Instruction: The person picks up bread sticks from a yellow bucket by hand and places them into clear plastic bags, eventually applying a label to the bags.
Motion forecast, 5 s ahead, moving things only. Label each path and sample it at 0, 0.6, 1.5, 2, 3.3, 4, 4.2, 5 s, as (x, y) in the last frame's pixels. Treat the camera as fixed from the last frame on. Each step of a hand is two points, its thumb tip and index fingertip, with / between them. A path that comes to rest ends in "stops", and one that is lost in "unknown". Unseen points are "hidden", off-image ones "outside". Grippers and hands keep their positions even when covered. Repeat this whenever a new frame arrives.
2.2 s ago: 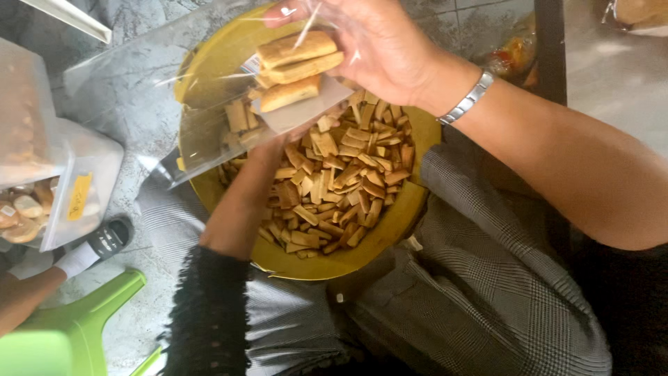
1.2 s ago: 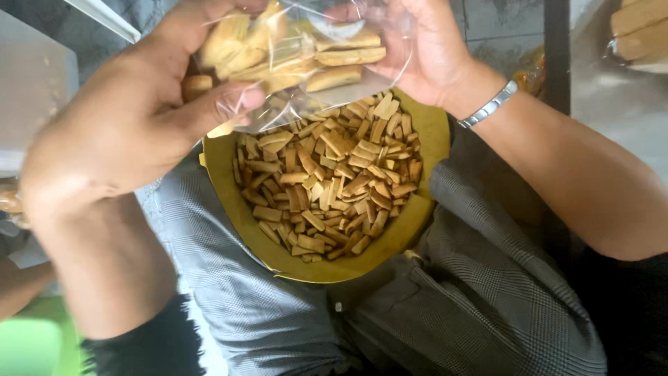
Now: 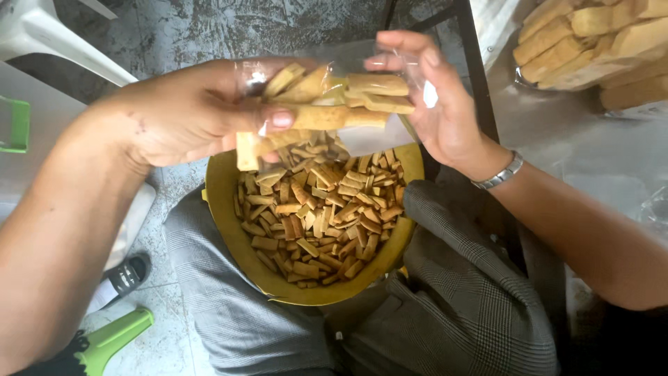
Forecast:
clear plastic bag with bread sticks: (334, 101) (347, 128) (335, 124) (338, 142) (375, 133) (378, 128) (380, 127) (383, 130)
handful of golden bread sticks: (292, 113) (375, 139) (373, 122) (377, 130) hidden hidden hidden hidden
left hand: (299, 117)/(332, 80) (369, 179)/(398, 91) (329, 148)/(365, 79) (369, 164)/(365, 115) (249, 142)/(248, 115) (324, 172)/(327, 167) (321, 170)/(321, 165) (313, 173)/(312, 165)
right hand: (438, 51)/(384, 37) (429, 35)/(357, 54) (434, 30)/(372, 39) (407, 71)/(350, 67) (491, 66)/(431, 80) (497, 72)/(445, 82) (500, 73)/(448, 83) (505, 73)/(456, 87)

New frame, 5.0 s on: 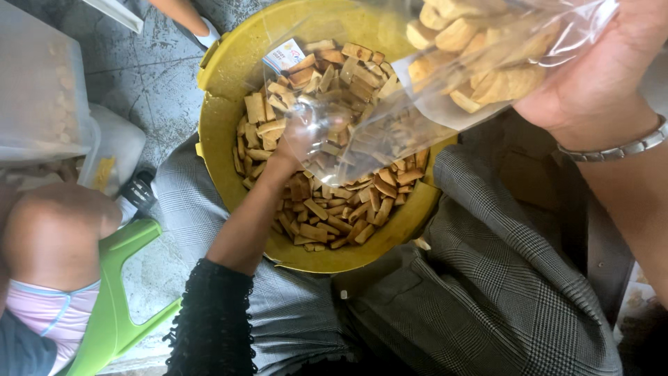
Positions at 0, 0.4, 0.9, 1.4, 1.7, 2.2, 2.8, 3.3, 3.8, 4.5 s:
clear plastic bag with bread sticks: (436, 71) (434, 69) (440, 70) (423, 85) (410, 82) (413, 74) (434, 78) (443, 31) (437, 15) (430, 13)
handful of golden bread sticks: hidden hidden hidden hidden hidden hidden hidden (333, 101) (215, 69) (429, 35)
left hand: (337, 121)/(335, 110) (337, 121)/(341, 117) (338, 115)/(344, 105) (384, 136)/(390, 112) (380, 115)/(382, 95) (399, 113)/(398, 88) (367, 142)/(372, 117) (314, 108)/(332, 80) (215, 116)/(217, 61) (418, 84)/outside
right hand: outside/(560, 3) outside/(564, 1) outside/(569, 3) outside/(562, 8) outside/(559, 9) outside/(563, 4) outside/(545, 3) outside outside outside

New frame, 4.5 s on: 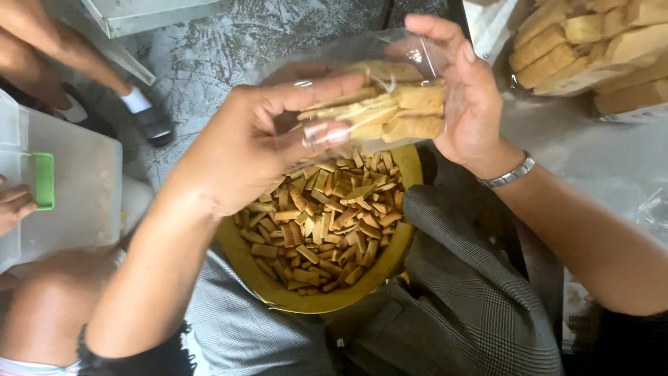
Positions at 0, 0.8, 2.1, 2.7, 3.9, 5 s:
clear plastic bag with bread sticks: (360, 99) (359, 82) (388, 82) (382, 86) (372, 88) (379, 84)
handful of golden bread sticks: (350, 110) (363, 75) hidden hidden hidden hidden
left hand: (346, 135)/(360, 83) (373, 105)/(392, 47) (247, 47)/(261, 54) (317, 175)/(318, 151) (318, 151)/(304, 126) (322, 148)/(316, 119)
right hand: (469, 48)/(415, 36) (468, 24)/(369, 50) (475, 52)/(414, 63) (480, 43)/(420, 63) (467, 57)/(413, 56) (475, 55)/(421, 54)

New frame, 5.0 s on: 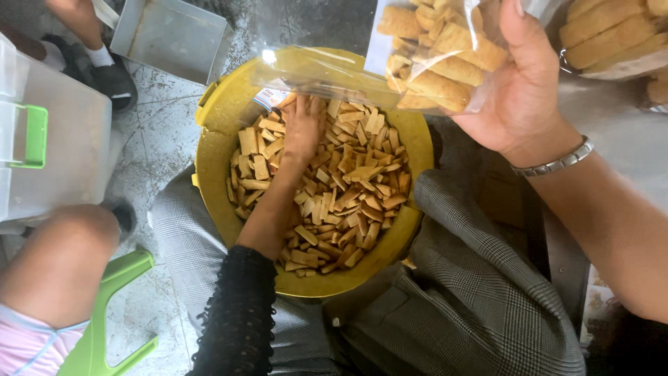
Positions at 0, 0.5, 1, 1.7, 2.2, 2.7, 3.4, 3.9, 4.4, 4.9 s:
clear plastic bag with bread sticks: (397, 50) (397, 44) (386, 46) (349, 114) (344, 116) (339, 130) (335, 111) (365, 58) (403, 30) (395, 42)
handful of golden bread sticks: hidden (312, 112) (203, 64) (361, 117) (362, 131) (363, 132) hidden hidden hidden hidden
left hand: (325, 121)/(319, 89) (311, 95)/(316, 89) (205, 72)/(185, 12) (361, 113)/(369, 62) (371, 109)/(384, 78) (340, 172)/(346, 125) (356, 110)/(361, 88) (229, 59)/(234, 41) (341, 124)/(341, 107) (348, 128)/(338, 101)
right hand: (520, 16)/(450, 13) (519, 4)/outside (486, 19)/outside (426, 102)/(387, 17) (415, 102)/(379, 42) (410, 75)/(376, 60) (420, 90)/(381, 30) (453, 36)/(401, 11) (494, 4)/outside (481, 17)/(416, 2)

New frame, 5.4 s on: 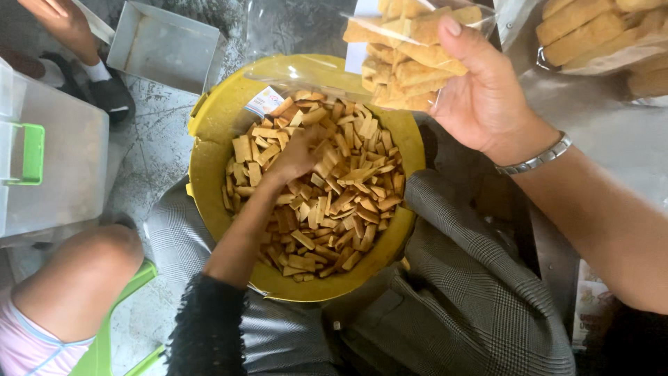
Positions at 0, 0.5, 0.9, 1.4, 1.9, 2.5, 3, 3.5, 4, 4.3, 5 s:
clear plastic bag with bread sticks: (376, 50) (374, 55) (369, 58) (370, 72) (350, 159) (335, 168) (340, 173) (379, 55) (362, 60) (358, 65) (350, 67)
handful of golden bread sticks: (326, 157) (322, 159) (319, 162) (270, 98) (361, 188) (370, 181) (390, 178) (433, 92) (420, 99) (414, 101) hidden
left hand: (323, 152)/(331, 144) (325, 155)/(324, 141) (322, 157)/(327, 147) (263, 117)/(266, 103) (336, 205)/(349, 181) (337, 189)/(337, 180) (352, 192)/(347, 186) (359, 157)/(344, 145) (335, 180)/(335, 165) (335, 173)/(332, 159) (267, 121)/(269, 97)
right hand: (452, 29)/(401, 13) (445, 32)/(400, 25) (435, 40)/(395, 31) (420, 49)/(387, 51) (372, 115)/(356, 110) (380, 86)/(341, 135) (373, 150)/(351, 108) (483, 9)/(410, 9) (471, 13)/(393, 5) (465, 17)/(387, 6) (429, 35)/(379, 29)

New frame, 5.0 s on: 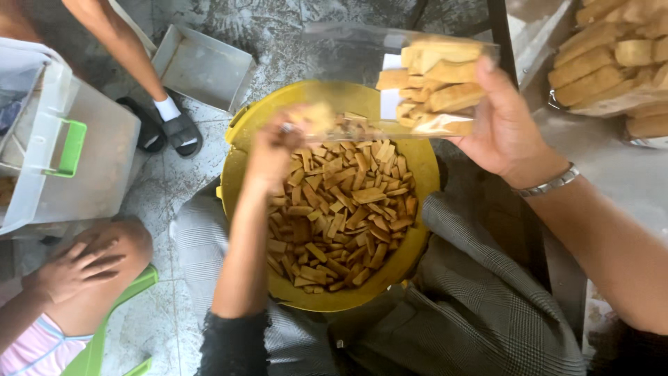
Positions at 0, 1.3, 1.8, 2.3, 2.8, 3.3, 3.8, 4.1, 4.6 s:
clear plastic bag with bread sticks: (402, 84) (362, 169) (357, 174) (358, 169) (361, 175) (385, 147) (387, 119) (382, 130) (387, 108)
handful of golden bread sticks: (313, 118) (377, 151) (382, 151) hidden hidden hidden hidden hidden hidden
handful of golden bread sticks: hidden hidden hidden hidden hidden hidden hidden (370, 230) (356, 174)
left hand: (304, 129)/(308, 108) (376, 183)/(374, 170) (381, 204)/(374, 193) (342, 161)/(344, 138) (358, 180)/(358, 153) (320, 163)/(324, 149) (380, 202)/(387, 175) (376, 225)/(384, 213) (355, 175)/(360, 154)
right hand: (480, 61)/(430, 54) (422, 146)/(388, 101) (403, 150)/(379, 114) (410, 168)/(384, 100) (402, 175)/(378, 122) (425, 152)/(408, 102) (431, 110)/(409, 102) (422, 121)/(405, 96) (425, 106)/(402, 89)

